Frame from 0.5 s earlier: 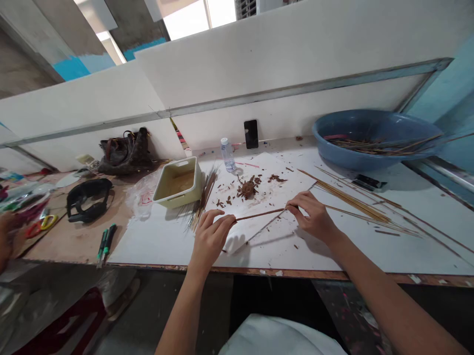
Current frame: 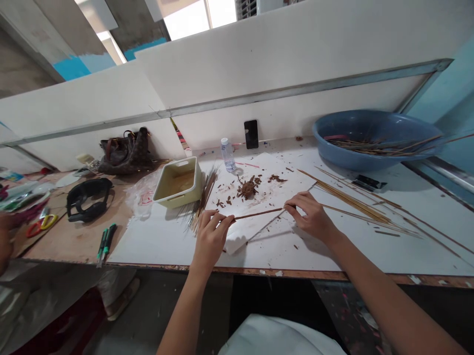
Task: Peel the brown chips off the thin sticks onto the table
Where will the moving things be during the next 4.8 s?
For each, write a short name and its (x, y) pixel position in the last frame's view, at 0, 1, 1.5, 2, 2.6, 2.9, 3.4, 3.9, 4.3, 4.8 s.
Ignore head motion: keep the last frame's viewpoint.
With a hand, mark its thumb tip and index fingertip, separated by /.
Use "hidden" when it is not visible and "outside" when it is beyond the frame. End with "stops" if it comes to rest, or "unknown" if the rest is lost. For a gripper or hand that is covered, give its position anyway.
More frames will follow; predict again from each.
thin brown stick: (259, 213) (245, 233) (246, 229) (248, 230) (251, 229) (251, 229) (248, 230) (248, 227) (250, 224) (250, 222)
left hand: (231, 220)/(235, 218) (244, 235)/(245, 233) (241, 231)/(242, 232) (244, 232)/(247, 232) (246, 232)/(250, 231) (247, 231)/(250, 230) (246, 231)/(247, 232) (244, 230)/(247, 224) (245, 230)/(243, 215) (247, 232)/(247, 216)
right hand: (287, 207)/(285, 211) (247, 232)/(248, 236) (250, 229)/(248, 230) (252, 230)/(246, 228) (258, 231)/(253, 233) (258, 230)/(252, 232) (249, 231)/(248, 234) (254, 228)/(250, 227) (256, 226)/(248, 216) (240, 236)/(251, 216)

